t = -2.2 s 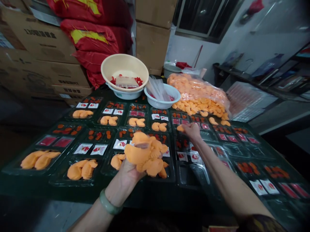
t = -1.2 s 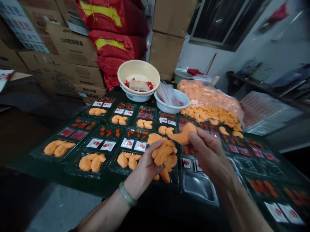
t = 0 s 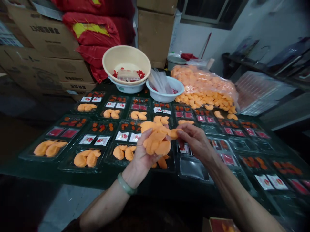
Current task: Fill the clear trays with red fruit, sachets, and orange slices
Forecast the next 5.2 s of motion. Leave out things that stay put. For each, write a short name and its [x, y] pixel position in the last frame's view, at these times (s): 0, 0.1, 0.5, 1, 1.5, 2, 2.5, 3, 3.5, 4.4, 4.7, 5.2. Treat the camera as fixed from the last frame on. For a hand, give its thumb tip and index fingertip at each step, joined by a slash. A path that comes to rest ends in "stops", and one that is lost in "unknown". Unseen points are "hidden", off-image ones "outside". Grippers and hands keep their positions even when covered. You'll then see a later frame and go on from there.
first handful of orange slices: [156, 138] [156, 139] [160, 140] [177, 150] [185, 163] [180, 153] [177, 150] [174, 148] [161, 140] [181, 151] stops
orange slice: [173, 134] [181, 132] [215, 125] [210, 126] [206, 127] stops
orange slice: hidden hidden hidden [175, 131] [194, 137] [212, 127] stops
orange slice: hidden hidden hidden hidden hidden hidden [187, 149] [193, 154] [204, 166] [189, 164] [186, 164] [186, 164]
orange slice: hidden hidden hidden hidden hidden hidden hidden hidden hidden [186, 150] [208, 161] [194, 165]
left hand: [152, 129]/[164, 126] [152, 129]/[163, 126] [157, 129]/[167, 129] [175, 138]/[183, 140] [187, 148]/[190, 148] [179, 137]/[179, 137] unknown
right hand: [178, 131]/[177, 133] [190, 129]/[190, 131] [218, 124]/[218, 128] [201, 121]/[198, 122] [201, 138]/[199, 140] [211, 125]/[214, 127] [186, 158]/[187, 145] [198, 150]/[197, 154] [213, 165]/[213, 164] [190, 163]/[190, 160] [215, 169]/[217, 166] [199, 170]/[198, 172]

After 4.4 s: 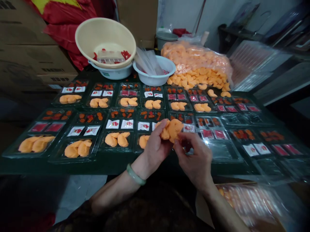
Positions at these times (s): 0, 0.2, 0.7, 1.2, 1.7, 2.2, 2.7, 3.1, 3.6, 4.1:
first handful of orange slices: [171, 130] [171, 130] [169, 129] [187, 144] [196, 140] [208, 145] [200, 145] [203, 142] [219, 141] [224, 143]
orange slice: [175, 129] [197, 137] [187, 144] [194, 146] [204, 149] hidden hidden hidden hidden hidden
orange slice: hidden hidden hidden [197, 146] [229, 151] [222, 150] [215, 149] stops
orange slice: hidden hidden hidden hidden hidden [215, 141] [229, 151] [226, 145] stops
orange slice: hidden hidden hidden hidden hidden hidden hidden hidden [228, 147] [270, 164]
left hand: [167, 121]/[171, 121] [167, 120]/[169, 121] [162, 116]/[171, 118] [189, 129]/[192, 134] [200, 131]/[200, 130] [218, 140]/[211, 136] [206, 131]/[203, 134] [203, 130]/[207, 131] [233, 142]/[221, 137] [220, 137]/[229, 136]
right hand: [179, 140]/[179, 137] [203, 142]/[205, 140] [191, 147]/[190, 149] [200, 148]/[201, 141] [236, 147]/[227, 145] [224, 148]/[220, 137] [240, 148]/[235, 147] [212, 149]/[215, 139] [226, 153]/[226, 146] [279, 168]/[271, 167]

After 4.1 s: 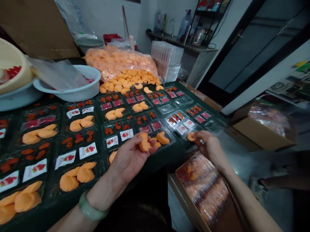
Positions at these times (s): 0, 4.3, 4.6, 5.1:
left hand: [141, 138]/[145, 134] [136, 84]/[134, 84] [135, 78]/[137, 86] [136, 92]/[138, 90]
right hand: [195, 137]/[193, 138] [137, 77]/[142, 82] [139, 78]/[141, 85] [144, 76]/[144, 87]

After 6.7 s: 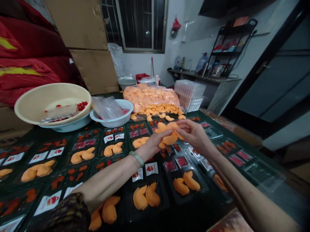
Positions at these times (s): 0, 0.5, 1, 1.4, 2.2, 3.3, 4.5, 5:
second handful of orange slices: [168, 134] [164, 134] [161, 133] [160, 134] hidden [166, 128] [164, 136] [185, 145]
orange slice: [176, 129] [198, 132] [196, 131] [191, 136] hidden [195, 136] stops
orange slice: hidden hidden hidden hidden [188, 133] [208, 133] stops
right hand: [174, 130]/[175, 125] [197, 125]/[194, 127] [195, 132]/[196, 133] [194, 134]/[194, 136] [190, 130]/[190, 130] [205, 137]/[201, 135] [216, 129]/[213, 130] [198, 132]/[193, 125]

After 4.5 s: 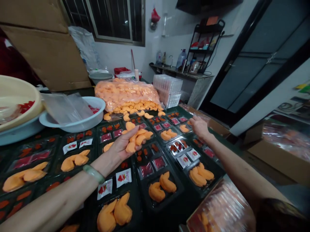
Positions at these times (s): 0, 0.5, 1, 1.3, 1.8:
second handful of orange slices: [137, 138] [159, 146] [174, 166] [173, 161] [183, 157]
orange slice: [190, 122] [192, 124] [196, 127] stops
orange slice: hidden hidden [219, 140] [232, 159] [221, 161]
left hand: [139, 128]/[141, 128] [169, 147]/[166, 144] [182, 154]/[182, 157] [178, 151]/[179, 147] [182, 142]/[186, 147]
right hand: [192, 124]/[190, 126] [172, 130]/[169, 123] [224, 142]/[222, 139] [235, 159]/[237, 162] [222, 157]/[222, 153]

